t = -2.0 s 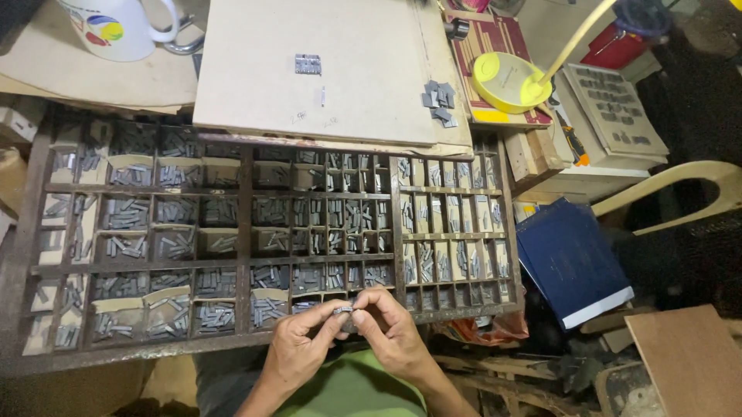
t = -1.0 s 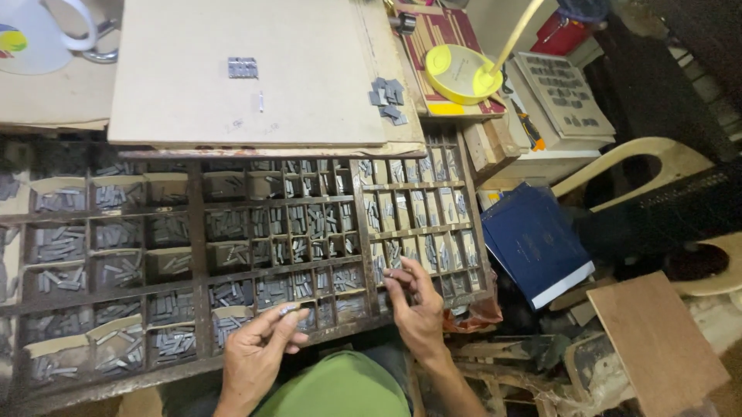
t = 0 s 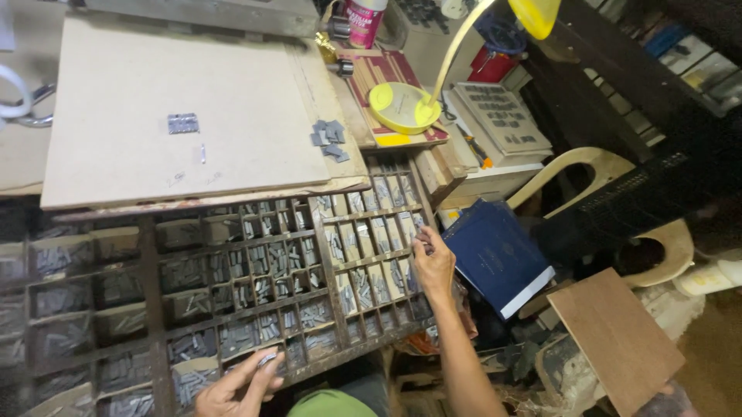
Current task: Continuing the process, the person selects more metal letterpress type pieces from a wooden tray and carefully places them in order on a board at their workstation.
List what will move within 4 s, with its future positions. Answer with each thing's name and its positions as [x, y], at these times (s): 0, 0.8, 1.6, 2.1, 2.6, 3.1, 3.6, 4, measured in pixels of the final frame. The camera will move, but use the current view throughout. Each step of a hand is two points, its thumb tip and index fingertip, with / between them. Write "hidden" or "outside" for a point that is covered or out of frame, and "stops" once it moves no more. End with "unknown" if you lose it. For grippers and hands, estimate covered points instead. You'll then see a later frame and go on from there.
small bunch of metal type pieces: [267, 359] [280, 354] [289, 366] [273, 372] [301, 376] [270, 366] [259, 368] [267, 366]
left hand: [277, 356]/[275, 349] [285, 363]/[290, 350] [296, 371]/[298, 352] [281, 374]/[284, 362] [298, 383]/[309, 372] [273, 367]/[278, 360] [263, 366]/[268, 359] [273, 370]/[278, 359]
right hand: [416, 242]/[419, 226] [412, 220]/[412, 212] [299, 372]/[291, 354] [328, 348]/[325, 350] [314, 371]/[310, 374] [438, 274]/[436, 269] [419, 311]/[435, 289] [384, 282]/[380, 277]

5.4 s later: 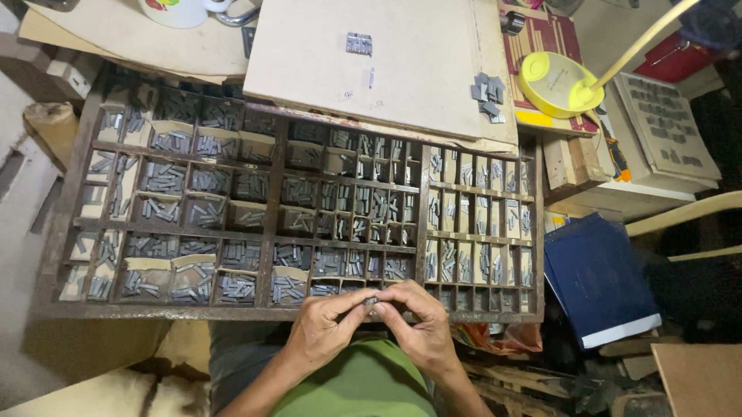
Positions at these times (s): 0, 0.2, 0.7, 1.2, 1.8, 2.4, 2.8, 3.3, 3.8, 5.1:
small bunch of metal type pieces: [371, 301] [370, 304] [339, 280] [338, 282] [339, 282] [331, 282] [329, 281] [331, 284] [330, 285] [366, 301]
left hand: [371, 310]/[377, 290] [367, 311]/[375, 296] [349, 284]/[348, 276] [346, 288]/[348, 279] [347, 289]/[347, 279] [337, 290]/[342, 280] [331, 291]/[336, 279] [334, 295]/[337, 281] [334, 294]/[339, 284] [369, 309]/[377, 290]
right hand: [377, 309]/[375, 294] [380, 306]/[376, 302] [472, 188]/[468, 193] [478, 187]/[479, 175] [488, 180]/[483, 188] [461, 263]/[476, 242] [453, 268]/[466, 248] [454, 269]/[458, 254] [445, 278]/[447, 273] [372, 313]/[369, 295]

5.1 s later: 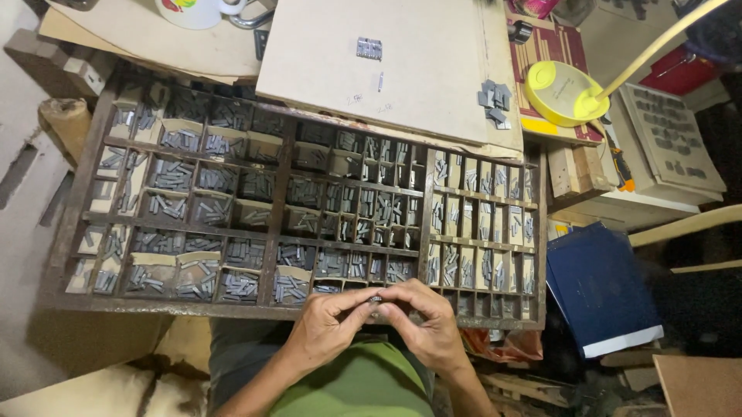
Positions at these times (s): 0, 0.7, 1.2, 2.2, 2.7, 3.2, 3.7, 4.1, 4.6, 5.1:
small bunch of metal type pieces: [374, 300] [374, 306] [348, 284] [366, 307] [366, 314] [357, 304] [353, 299] [365, 306] [366, 315] [371, 312]
left hand: [377, 308]/[385, 289] [372, 312]/[382, 296] [354, 289]/[355, 281] [367, 317]/[372, 295] [368, 323]/[374, 300] [357, 310]/[366, 294] [352, 305]/[363, 296] [366, 313]/[377, 298] [370, 322]/[375, 303] [362, 324]/[374, 308]
right hand: [380, 312]/[378, 294] [383, 307]/[380, 303] [541, 286]/[541, 280] [371, 319]/[368, 300] [369, 322]/[366, 316] [443, 261]/[439, 260] [534, 240]/[531, 235] [434, 281]/[428, 275] [371, 324]/[368, 304] [380, 313]/[376, 310]

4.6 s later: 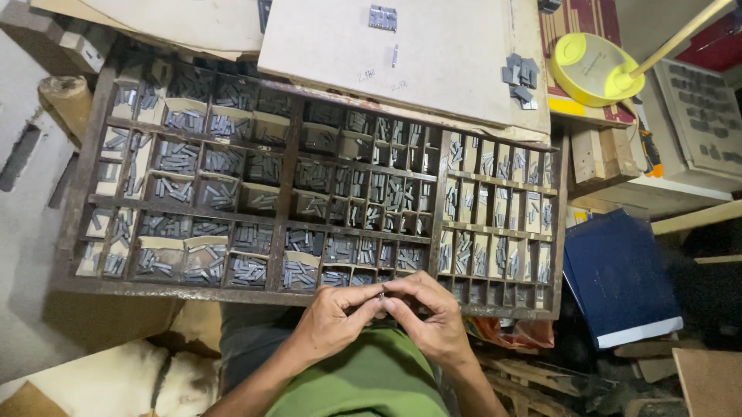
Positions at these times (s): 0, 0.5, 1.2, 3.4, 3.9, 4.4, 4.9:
rectangular block of set metal type: [383, 17] [383, 17] [383, 17] [383, 17] [414, 10] [417, 31] [411, 44]
left hand: [386, 303]/[391, 284] [377, 304]/[389, 288] [372, 292]/[380, 278] unknown
right hand: [388, 305]/[385, 285] [396, 294]/[392, 291] [464, 245]/[461, 233] [437, 36]/[442, 23] [403, 32]/[426, 6] [417, 58]/[425, 20] [418, 60]/[419, 14]

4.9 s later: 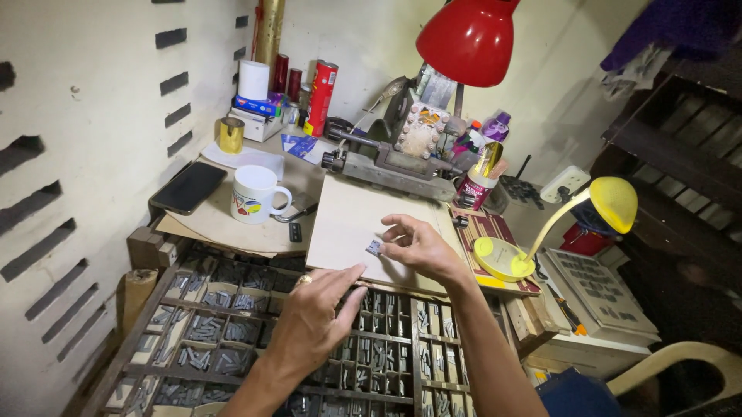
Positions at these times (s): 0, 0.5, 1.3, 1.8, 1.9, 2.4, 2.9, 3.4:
rectangular block of set metal type: [374, 247] [377, 247] outside outside outside outside outside [327, 413]
left hand: [361, 295]/[362, 265] [357, 290]/[360, 261] outside outside outside outside outside outside
right hand: [379, 251]/[378, 226] [375, 254]/[372, 229] outside outside outside outside [474, 371]/[468, 372] [466, 376]/[470, 363]

